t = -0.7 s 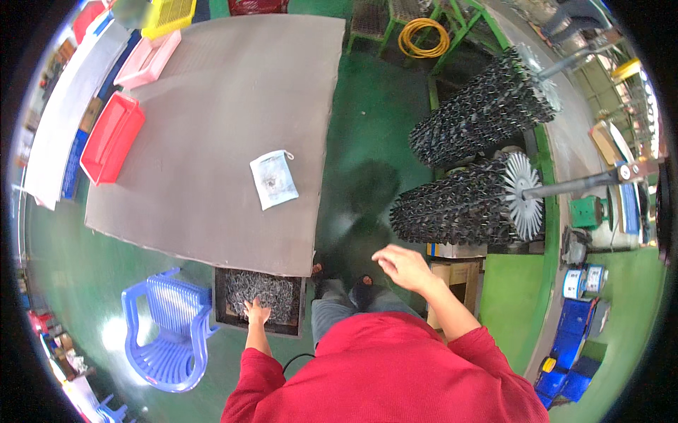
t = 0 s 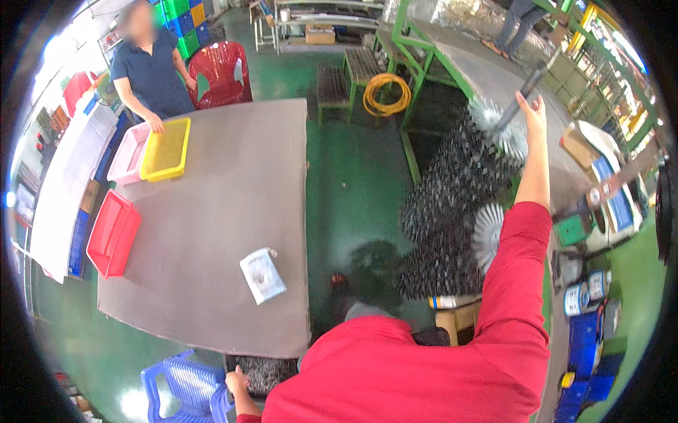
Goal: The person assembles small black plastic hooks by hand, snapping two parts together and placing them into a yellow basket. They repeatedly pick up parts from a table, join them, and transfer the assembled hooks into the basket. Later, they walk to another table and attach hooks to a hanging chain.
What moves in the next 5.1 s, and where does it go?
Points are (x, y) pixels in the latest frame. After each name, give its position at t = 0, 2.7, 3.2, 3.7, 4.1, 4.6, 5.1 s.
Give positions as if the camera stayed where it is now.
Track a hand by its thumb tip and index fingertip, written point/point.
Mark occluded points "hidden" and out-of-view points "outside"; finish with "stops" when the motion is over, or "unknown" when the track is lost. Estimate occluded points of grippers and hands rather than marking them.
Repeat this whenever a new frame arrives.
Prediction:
tall metal rack loaded with black hooks: (461, 172) hidden hidden hidden (142, 228) (126, 185) (122, 188)
small white-blue pouch: (263, 275) (247, 298) (261, 287) (261, 287) (261, 287) hidden hidden
left hand: (242, 370)/(237, 377) (265, 312)/(264, 317) (287, 379)/(283, 383) (138, 406)/(102, 414) (101, 151)/(57, 133) (99, 172)/(76, 133) (89, 180)/(70, 155)

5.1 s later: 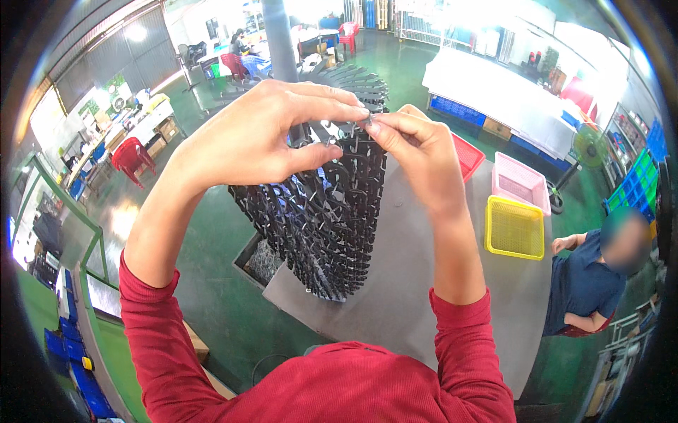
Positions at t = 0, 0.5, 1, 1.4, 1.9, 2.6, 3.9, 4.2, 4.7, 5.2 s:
tall metal rack loaded with black hooks: (320, 199) (309, 196) (311, 194) (314, 192) (322, 179) (349, 188) (327, 199) (322, 197) (313, 198) (316, 195)
string of black hooks: hidden hidden (356, 182) (364, 182) (407, 222) (487, 304) (509, 256) stops
string of black hooks: hidden hidden hidden hidden hidden hidden hidden hidden (378, 190) (467, 244)
left hand: (327, 153)/(361, 113) (316, 149)/(355, 110) (315, 151)/(355, 113) (321, 148)/(359, 111) (303, 138)/(341, 96) (325, 152)/(355, 100) (331, 164)/(370, 115) (330, 164)/(371, 115) (321, 161)/(361, 116) unknown
right hand: (370, 131)/(366, 125) (376, 121)/(367, 126) (370, 127)/(367, 135) (383, 120)/(375, 132) (457, 162)/(449, 177) (519, 262)/(525, 262) (378, 127)/(372, 118) (382, 125)/(376, 119) (412, 125)/(405, 122) (538, 181)/(538, 173)

